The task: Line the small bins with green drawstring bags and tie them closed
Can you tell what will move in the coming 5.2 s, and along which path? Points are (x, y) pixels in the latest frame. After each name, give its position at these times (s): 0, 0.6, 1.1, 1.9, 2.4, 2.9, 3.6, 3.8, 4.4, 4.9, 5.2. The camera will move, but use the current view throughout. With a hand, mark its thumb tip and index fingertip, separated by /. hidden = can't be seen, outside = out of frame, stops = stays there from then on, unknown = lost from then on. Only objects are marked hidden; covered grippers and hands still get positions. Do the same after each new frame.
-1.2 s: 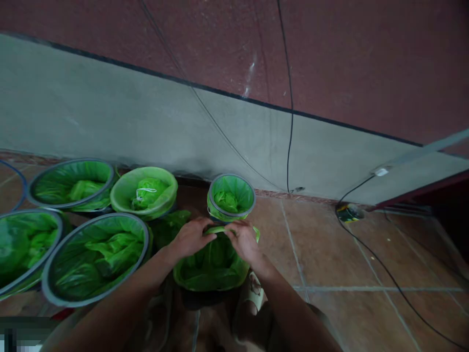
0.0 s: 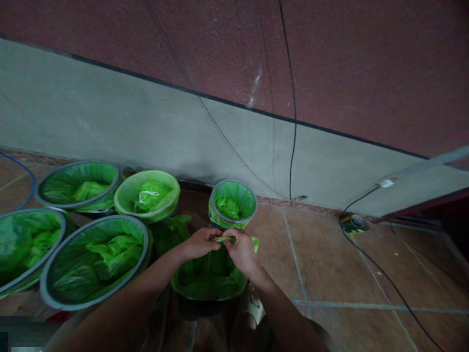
green drawstring bag: (210, 272) (210, 272) (208, 257) (210, 259) (213, 262) (212, 266) (206, 256) (210, 259) (208, 267) (208, 273) (207, 280)
left hand: (220, 248)/(226, 243) (211, 239)/(219, 237) (212, 227)/(215, 224) (215, 220)/(212, 234) (217, 225)/(214, 238) (218, 227)/(214, 238) (204, 222)/(212, 221) (205, 210)/(211, 212) (229, 227)/(233, 226) (227, 243)/(226, 252) (236, 271)/(236, 280)
right hand: (227, 240)/(221, 239) (223, 241)/(219, 243) (213, 280)/(211, 279) (212, 293)/(213, 296) (217, 307)/(221, 307) (212, 295)/(213, 293) (217, 269)/(213, 273) (258, 223)/(243, 228) (236, 229)/(232, 239) (245, 223)/(242, 222) (247, 218)/(243, 217)

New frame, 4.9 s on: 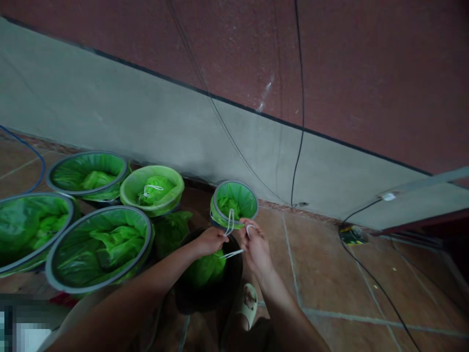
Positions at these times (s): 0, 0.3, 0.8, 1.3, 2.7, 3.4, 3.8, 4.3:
green drawstring bag: (207, 268) (207, 274) (206, 260) (211, 265) (209, 258) (210, 263) stops
left hand: (228, 241)/(226, 249) (235, 269)/(234, 277) (225, 233)/(222, 241) unknown
right hand: (248, 223)/(244, 221) (249, 218)/(245, 216) (227, 239)/(226, 247) (228, 237)/(227, 236) (243, 256)/(244, 260) (245, 221)/(233, 224) (227, 240)/(226, 246) (225, 248)/(225, 254)

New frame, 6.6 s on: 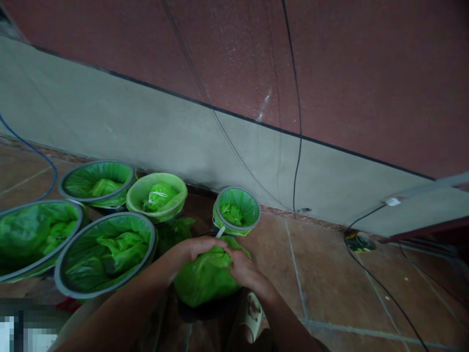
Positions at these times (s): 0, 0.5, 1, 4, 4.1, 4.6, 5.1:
green drawstring bag: (209, 276) (213, 275) (210, 273) (151, 239) stops
green drawstring bag: hidden hidden hidden (182, 207) (198, 207) (238, 235) (237, 274)
right hand: (225, 267)/(219, 256) (225, 248)/(225, 244) (221, 263)/(217, 242) (220, 202)/(225, 209) (247, 202)/(255, 210) (295, 241)/(298, 246) (287, 260)/(293, 254)

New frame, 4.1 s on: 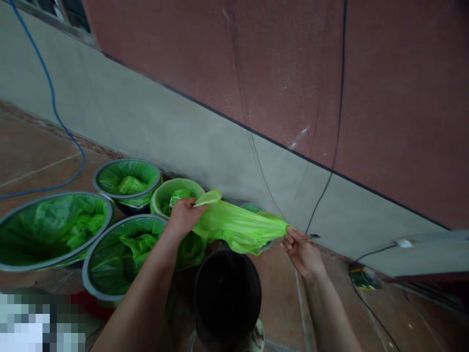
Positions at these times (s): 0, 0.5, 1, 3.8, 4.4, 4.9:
green drawstring bag: (238, 225) (276, 261) (274, 302) (264, 272) (260, 270) (275, 293)
left hand: (210, 205)/(205, 210) (233, 213)/(230, 219) (253, 308)/(235, 293) (218, 239)/(216, 227) (221, 229)/(219, 226) (265, 282)/(268, 278)
right hand: (287, 228)/(292, 237) (327, 275)/(327, 280) (326, 296)/(331, 290) (336, 279)/(324, 281) (361, 296)/(355, 293) (286, 289)/(279, 283)

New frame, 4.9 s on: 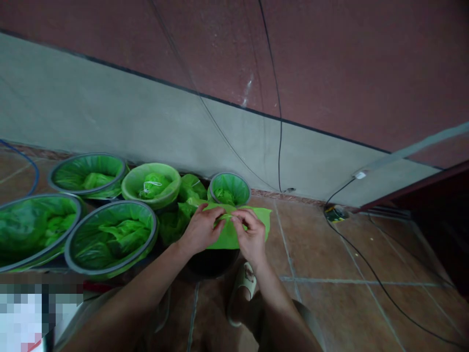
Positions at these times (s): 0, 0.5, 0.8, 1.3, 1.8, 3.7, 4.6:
green drawstring bag: (230, 226) (263, 218) (263, 221) (262, 219) (266, 213) outside (164, 297)
left hand: (224, 221)/(227, 219) (211, 222)/(214, 224) (200, 214)/(203, 215) (199, 203)/(197, 204) (185, 191)/(191, 188) outside/(2, 339) unknown
right hand: (234, 219)/(230, 217) (319, 211)/(325, 212) (332, 216)/(339, 219) (337, 222)/(344, 225) (360, 209)/(364, 211) (211, 271)/(195, 275) (281, 284)/(272, 244)

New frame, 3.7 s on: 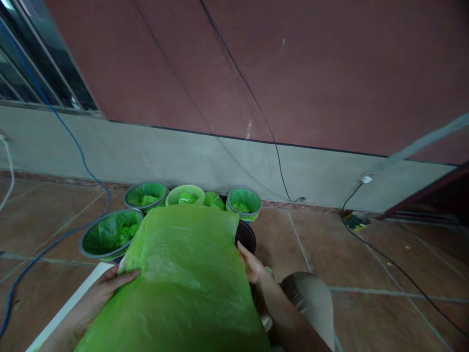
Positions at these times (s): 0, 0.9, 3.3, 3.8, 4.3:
green drawstring bag: (183, 279) (210, 251) (220, 233) (233, 247) (235, 242)
right hand: (234, 245)/(224, 251) (276, 243)/(270, 222) unknown

